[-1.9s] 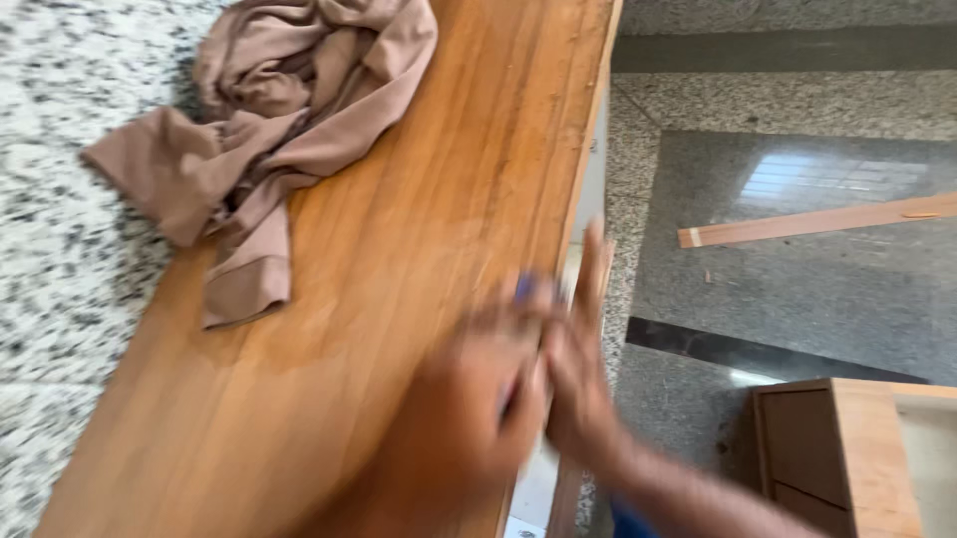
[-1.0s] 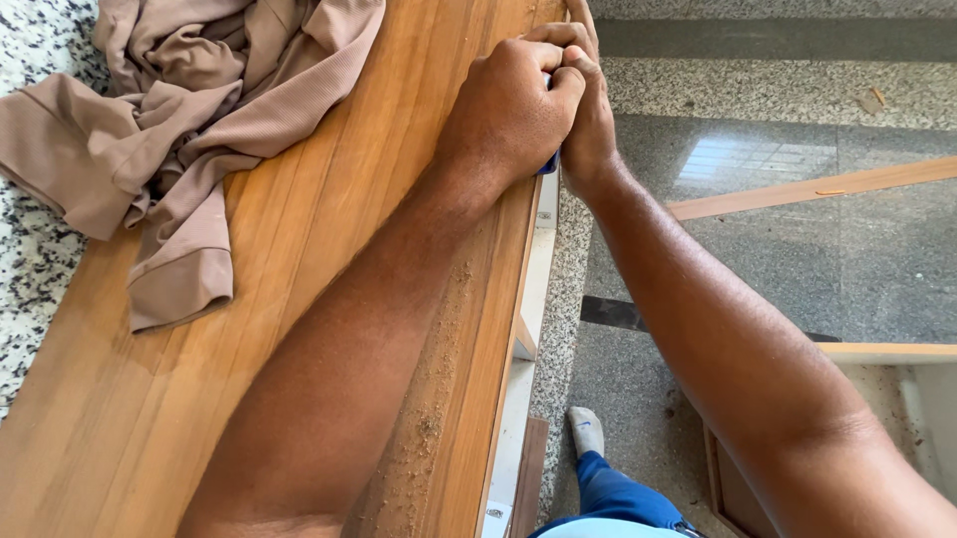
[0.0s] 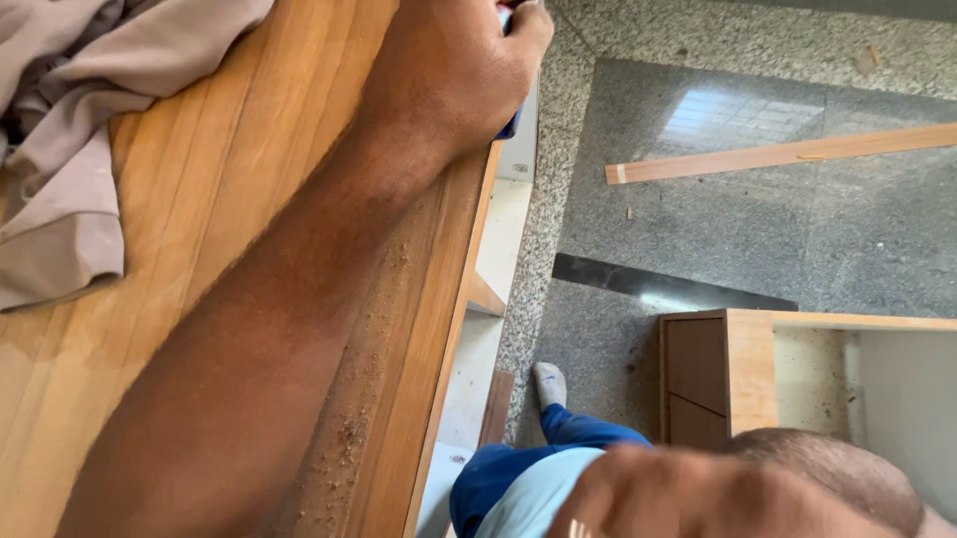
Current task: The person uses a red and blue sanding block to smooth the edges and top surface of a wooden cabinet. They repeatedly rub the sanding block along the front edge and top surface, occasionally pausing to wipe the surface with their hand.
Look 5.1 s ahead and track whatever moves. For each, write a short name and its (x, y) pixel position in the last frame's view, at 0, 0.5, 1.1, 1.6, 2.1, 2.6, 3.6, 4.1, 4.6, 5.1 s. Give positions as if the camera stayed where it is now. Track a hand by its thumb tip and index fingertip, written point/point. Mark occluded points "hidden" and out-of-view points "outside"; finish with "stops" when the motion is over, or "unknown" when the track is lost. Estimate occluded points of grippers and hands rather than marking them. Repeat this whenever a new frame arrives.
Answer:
red and blue hand plane (sanding block): (510, 75) (563, 41) (615, 148) (753, 88) (750, 9) outside outside outside outside outside
left hand: outside/(532, 24) outside/(569, 15) (619, 104)/outside (547, 60)/(547, 6) (520, 154)/(525, 92) outside outside outside outside outside
right hand: (735, 451)/(688, 383) (750, 468)/(678, 368) (696, 100)/(579, 89) (818, 61)/(742, 56) outside outside outside outside outside outside

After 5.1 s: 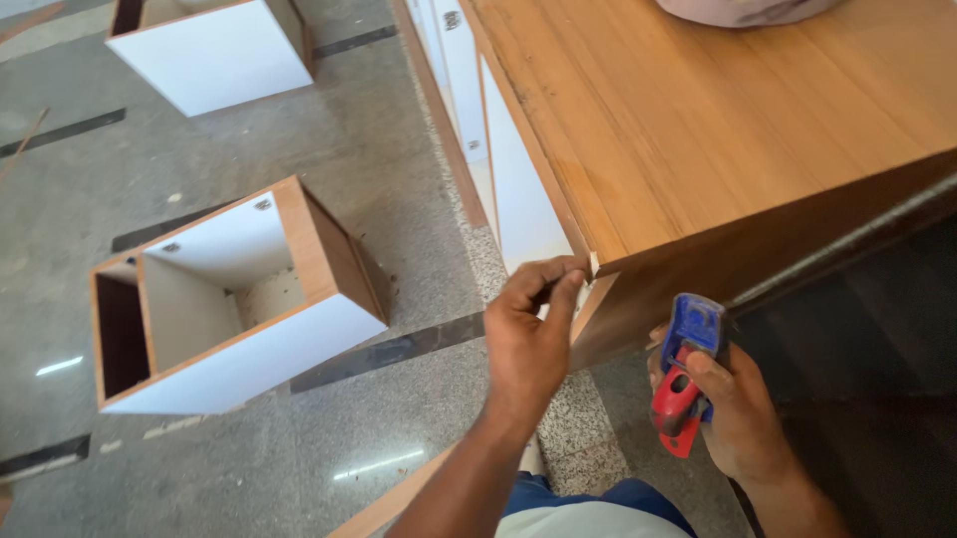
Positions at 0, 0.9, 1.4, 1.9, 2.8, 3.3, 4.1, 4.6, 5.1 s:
red and blue hand plane (sanding block): (686, 372) (727, 344) (731, 345) (718, 342) (705, 323) (594, 454) (551, 423) (612, 337) (626, 293)
left hand: (571, 280)/(577, 270) (581, 296)/(568, 287) (573, 290)/(571, 297) (595, 285)/(568, 279) (715, 433)/(652, 380) (636, 477)/(557, 418) (580, 448)/(519, 390) (667, 375)/(561, 288) (665, 302)/(563, 224)
right hand: (698, 359)/(659, 342) (737, 336)/(685, 324) (737, 335)/(684, 326) (723, 332)/(678, 324) (718, 298)/(656, 298) (648, 326)/(650, 277) (612, 289)/(591, 236) (743, 284)/(600, 225) (717, 332)/(585, 240)

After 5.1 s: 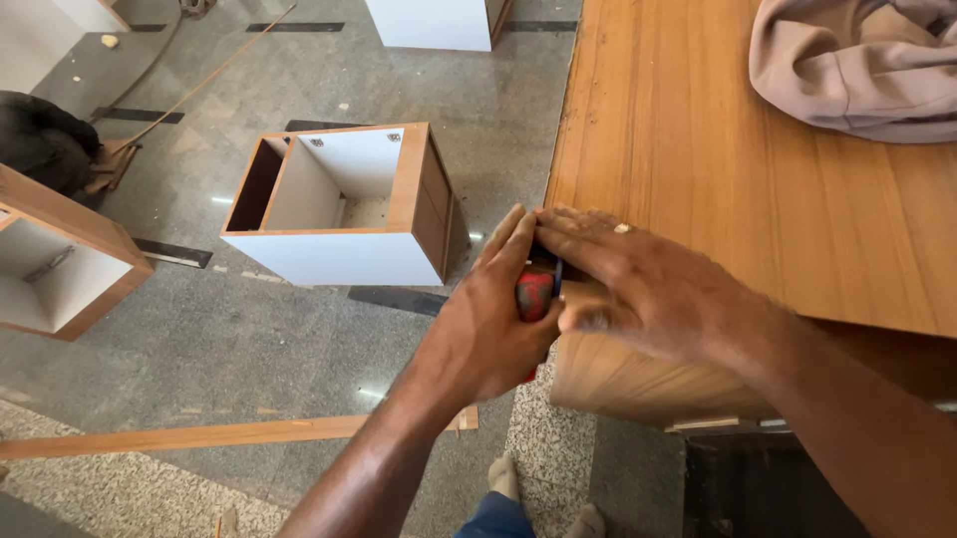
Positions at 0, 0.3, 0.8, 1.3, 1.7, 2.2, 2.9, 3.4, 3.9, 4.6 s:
red and blue hand plane (sanding block): (537, 291) (535, 303) (548, 215) (561, 172) (522, 324) (561, 147) (566, 164) (536, 309) (599, 243) (565, 208)
left hand: (565, 314)/(518, 215) (549, 321)/(511, 234) (557, 226)/(545, 155) (571, 141)/(566, 102) (524, 349)/(517, 238) (585, 107)/(589, 87) (587, 125)/(595, 109) (533, 322)/(528, 218) (612, 213)/(612, 166) (591, 170)/(607, 142)
right hand: (567, 344)/(541, 241) (571, 351)/(550, 236) (555, 217)/(551, 161) (548, 130)/(555, 100) (509, 336)/(541, 236) (535, 93)/(555, 74) (543, 104)/(557, 93) (510, 302)/(545, 229) (588, 180)/(586, 152) (552, 148)/(564, 127)

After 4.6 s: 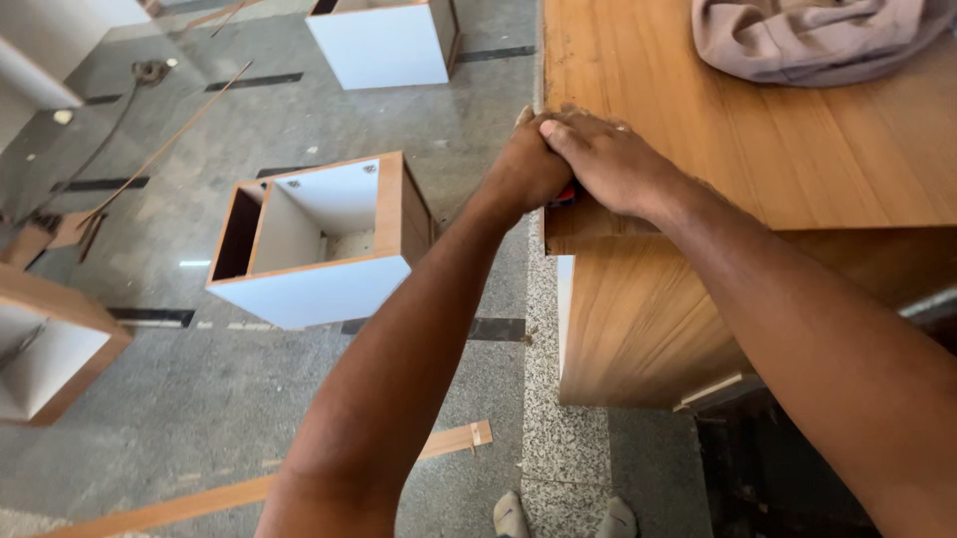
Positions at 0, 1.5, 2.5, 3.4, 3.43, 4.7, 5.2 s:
red and blue hand plane (sanding block): (564, 185) (567, 144) (574, 261) (569, 102) (571, 125) (554, 195) (552, 158)
left hand: (580, 151)/(590, 126) (581, 112)/(576, 68) (585, 248)/(566, 172) (581, 71)/(585, 53) (584, 90)/(593, 70) (573, 181)/(564, 120) (568, 128)/(574, 85)
right hand: (552, 126)/(554, 114) (552, 76)/(562, 90) (555, 227)/(571, 190) (561, 33)/(564, 50) (562, 56)/(566, 78) (538, 150)/(556, 151) (535, 101)/(546, 115)

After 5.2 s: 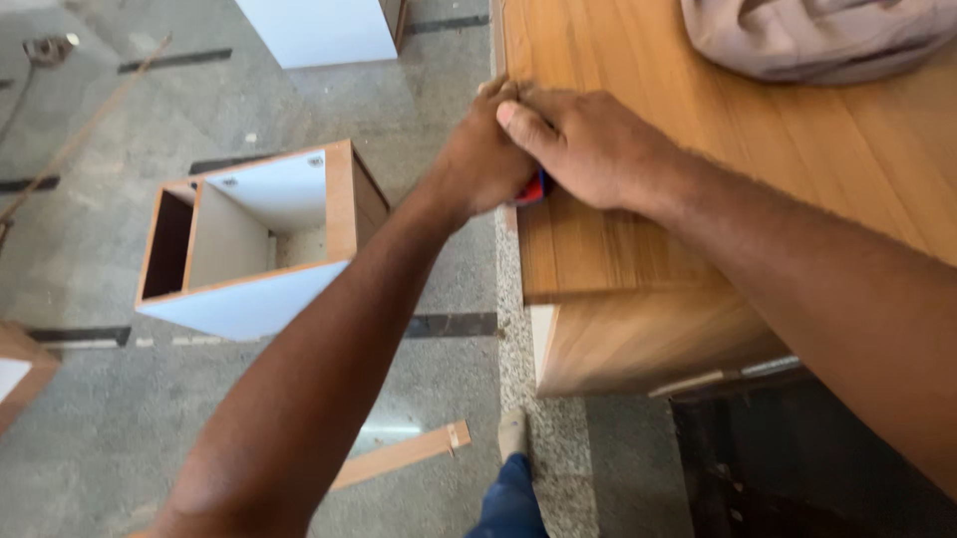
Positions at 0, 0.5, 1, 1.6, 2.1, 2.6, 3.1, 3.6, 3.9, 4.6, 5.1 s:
red and blue hand plane (sanding block): (531, 179) (542, 226) (539, 295) (532, 57) (534, 210) (494, 82) (408, 366) (515, 346) (547, 303) (546, 139) (561, 312)
left hand: (549, 140)/(555, 86) (549, 199)/(552, 142) (545, 304)/(526, 188) (542, 28)/(547, 21) (524, 187)/(530, 113) (493, 52)/(487, 38) (414, 357)/(404, 310) (537, 364)/(498, 248) (564, 306)/(559, 234) (545, 99)/(563, 90) (551, 310)/(565, 243)
right hand: (508, 118)/(522, 125) (523, 172)/(537, 154) (522, 276)/(545, 202) outside/(522, 18) (504, 160)/(530, 118) (494, 17)/(504, 14) outside/(433, 459) (584, 347)/(552, 247) (549, 327)/(508, 204) (514, 43)/(490, 81) (545, 304)/(513, 230)

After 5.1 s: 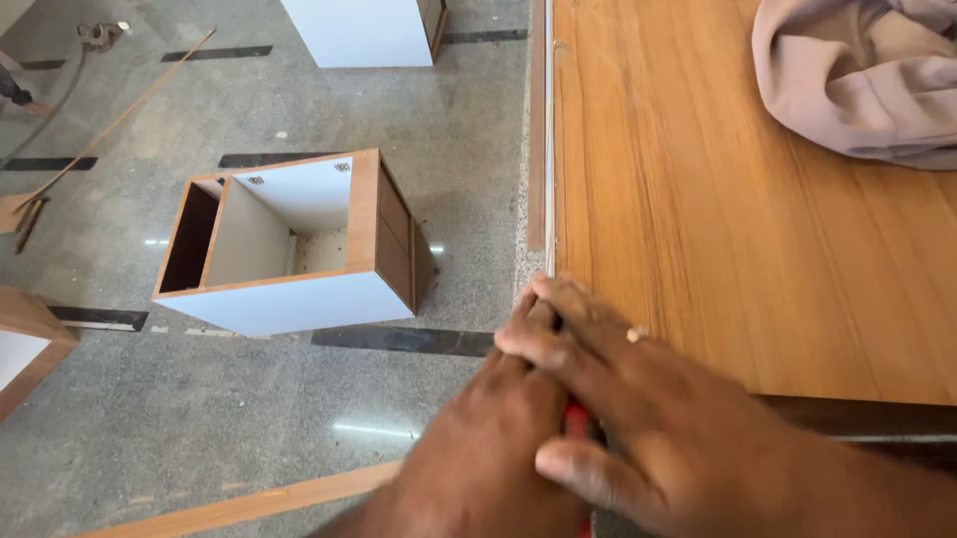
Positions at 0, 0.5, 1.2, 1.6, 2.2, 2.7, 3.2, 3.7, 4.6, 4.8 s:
red and blue hand plane (sanding block): (577, 426) (564, 186) (566, 134) (580, 169) (572, 137) (561, 163) (556, 216) (548, 19) (553, 55) (514, 85)
left hand: (565, 416)/(584, 340) (582, 168)/(588, 170) (559, 100)/(572, 101) (575, 147)/(586, 133) (562, 100)/(579, 84) (557, 160)/(563, 127) (542, 184)/(558, 147) outside (567, 17)/(569, 12) (531, 49)/(528, 28)
right hand: (561, 430)/(528, 324) (548, 126)/(518, 105) (538, 39)/(502, 60) (557, 76)/(534, 105) (551, 41)/(518, 53) (544, 75)/(525, 71) (545, 122)/(518, 101) outside outside (569, 28)/outside

